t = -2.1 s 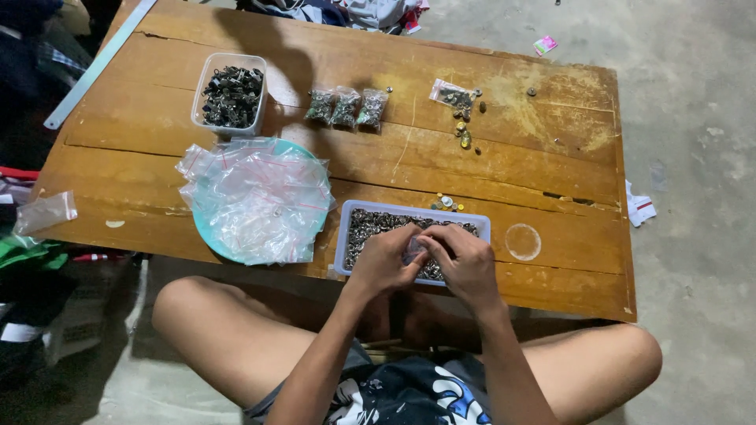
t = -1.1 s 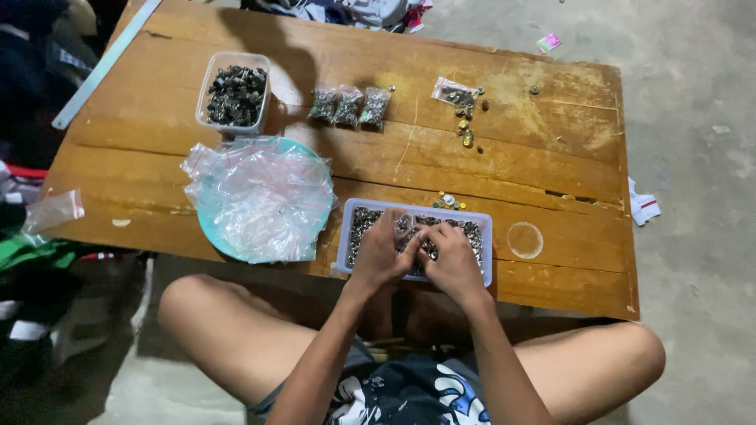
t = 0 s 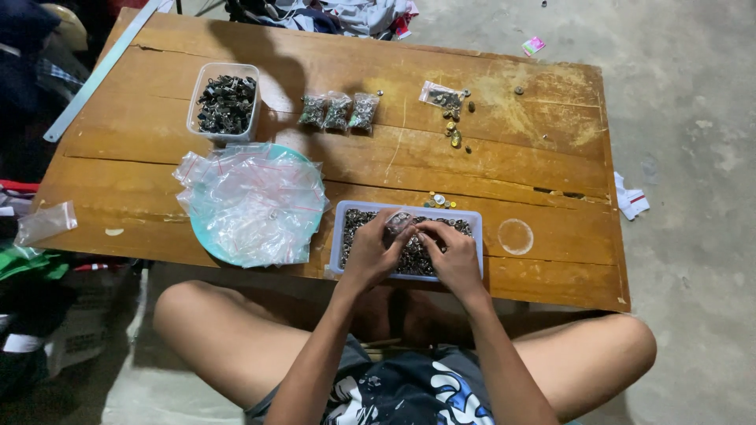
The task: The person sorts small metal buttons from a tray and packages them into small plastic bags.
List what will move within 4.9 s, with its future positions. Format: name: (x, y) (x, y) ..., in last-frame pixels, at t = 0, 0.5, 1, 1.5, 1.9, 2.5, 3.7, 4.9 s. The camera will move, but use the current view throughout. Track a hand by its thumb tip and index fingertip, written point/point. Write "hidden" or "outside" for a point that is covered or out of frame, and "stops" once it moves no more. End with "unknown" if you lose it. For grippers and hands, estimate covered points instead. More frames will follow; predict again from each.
left hand: (419, 230)/(409, 216) (419, 235)/(407, 219) (422, 238)/(412, 220) (418, 246)/(414, 226) (419, 239)/(414, 220) (418, 232)/(404, 221) (418, 243)/(414, 223) (413, 253)/(417, 235)
right hand: (418, 234)/(414, 227) (416, 233)/(414, 227) (430, 229)/(429, 221) (406, 226)/(400, 222) (435, 221)/(427, 214) (424, 239)/(415, 231) (437, 224)/(429, 215) (418, 232)/(416, 220)

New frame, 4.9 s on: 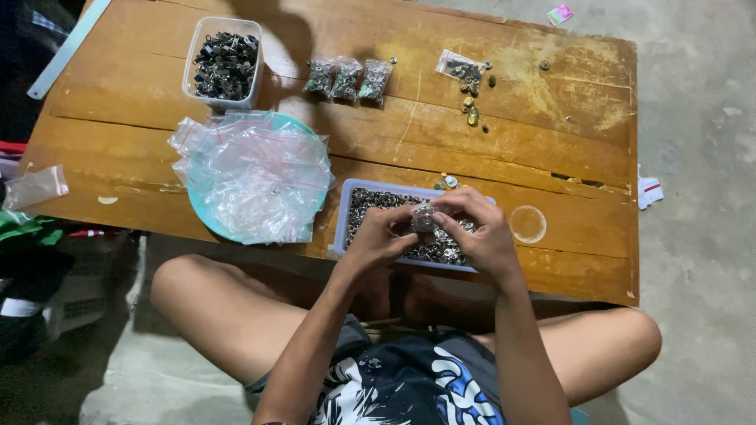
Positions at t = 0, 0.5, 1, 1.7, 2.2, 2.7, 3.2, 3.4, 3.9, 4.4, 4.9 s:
left hand: (424, 236)/(431, 218) (427, 232)/(432, 212) (434, 235)/(439, 206) (433, 223)/(424, 212) (421, 211)/(425, 204) (422, 209)/(426, 202) (417, 206)/(422, 199) (419, 209)/(428, 197) (420, 204)/(427, 189) (418, 201)/(421, 196) (422, 223)/(419, 204)
right hand: (434, 216)/(432, 202) (434, 214)/(430, 205) (432, 213)/(429, 204) (432, 211)/(431, 205) (424, 214)/(425, 208) (422, 214)/(421, 209) (426, 212)/(423, 209) (424, 211)/(421, 206) (424, 209)/(419, 204) (420, 209)/(419, 206) (421, 206)/(412, 205)

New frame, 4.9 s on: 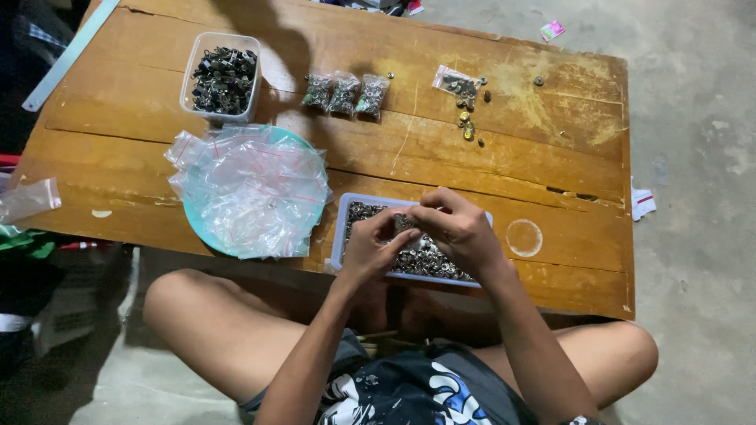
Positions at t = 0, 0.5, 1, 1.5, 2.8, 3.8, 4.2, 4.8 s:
small clear zip bag of metal buttons: (404, 224) (404, 230) (402, 231) (416, 132) (400, 107) (389, 106) stops
left hand: (418, 232)/(416, 214) (422, 243)/(418, 224) (423, 243)/(420, 212) (400, 217)/(382, 184) (410, 217)/(409, 201) (405, 221)/(406, 200) (404, 225)/(406, 207) (279, 173)/(261, 153)
right hand: (417, 216)/(409, 215) (413, 220)/(409, 218) (412, 224)/(407, 216) (422, 113)/(421, 114) (405, 85)/(400, 87) (466, 153)/(457, 144) (427, 230)/(420, 221) (426, 236)/(422, 225)

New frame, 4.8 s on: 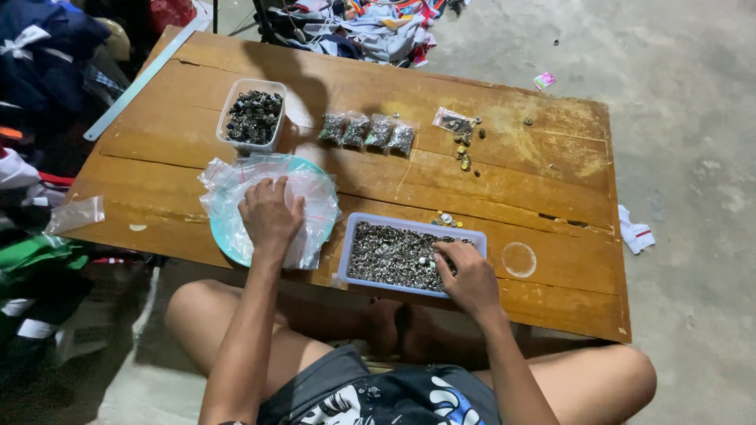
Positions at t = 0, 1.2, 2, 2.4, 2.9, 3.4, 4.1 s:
small clear zip bag: hidden (272, 182) (389, 241) (417, 249) (411, 252) (405, 255) (408, 261)
left hand: (300, 198)/(285, 180) (274, 183)/(271, 177) (402, 243)/(400, 229) (413, 251)/(423, 245) (412, 254)/(419, 240) (409, 261)/(419, 241) (425, 278)/(427, 246)
right hand: (435, 258)/(431, 248) (433, 257)/(430, 250) (435, 257)/(430, 249) (430, 256)/(424, 242) (427, 262)/(421, 250) (423, 272)/(412, 255) (437, 278)/(418, 259)

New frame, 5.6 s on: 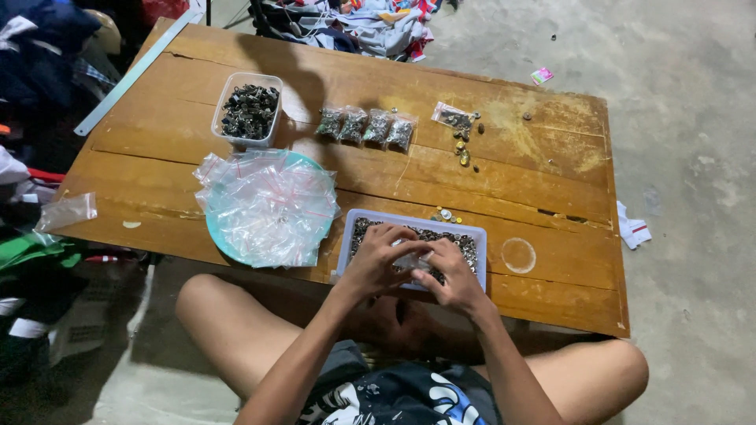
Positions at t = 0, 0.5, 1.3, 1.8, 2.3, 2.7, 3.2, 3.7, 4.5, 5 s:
small clear zip bag: (410, 259) (411, 249) (413, 243) (415, 248) (413, 253) (407, 243) (400, 235) (399, 233) (382, 231) (383, 231)
left hand: (419, 269)/(428, 244) (404, 227)/(407, 224) (391, 218)/(392, 216) (426, 266)/(432, 230) (419, 268)/(427, 231) (418, 256)/(418, 225) (415, 250)/(412, 213) (417, 249)/(411, 212) (408, 235)/(388, 203) (407, 234)/(386, 206)
right hand: (413, 274)/(422, 271) (429, 256)/(415, 246) (442, 251)/(422, 241) (419, 260)/(416, 249) (418, 264)/(417, 256) (437, 254)/(425, 239) (415, 260)/(423, 232) (409, 269)/(414, 253) (380, 267)/(399, 246) (382, 243)/(390, 255)

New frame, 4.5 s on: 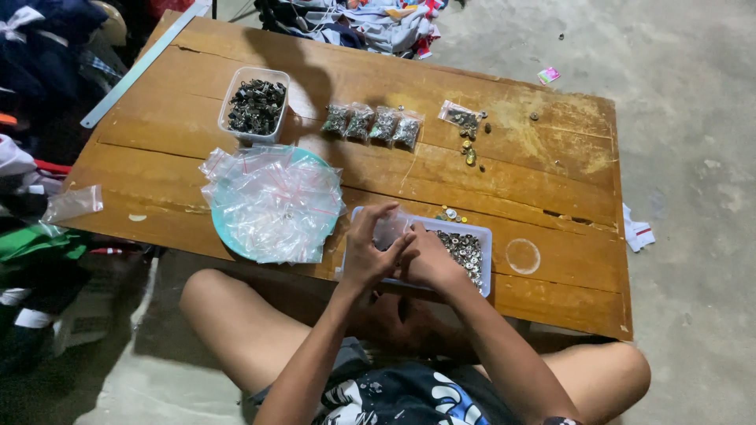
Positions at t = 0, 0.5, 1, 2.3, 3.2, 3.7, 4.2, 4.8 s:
left hand: (415, 234)/(396, 200) (414, 232)/(393, 203) (417, 236)/(398, 207) (417, 240)/(405, 207) (422, 241)/(409, 211) stops
right hand: (385, 265)/(404, 244) (388, 241)/(396, 253) (419, 251)/(418, 246) (409, 261)/(412, 247) (424, 237)/(424, 229) (429, 244)/(424, 232) (426, 241)/(423, 232) (421, 254)/(420, 237)

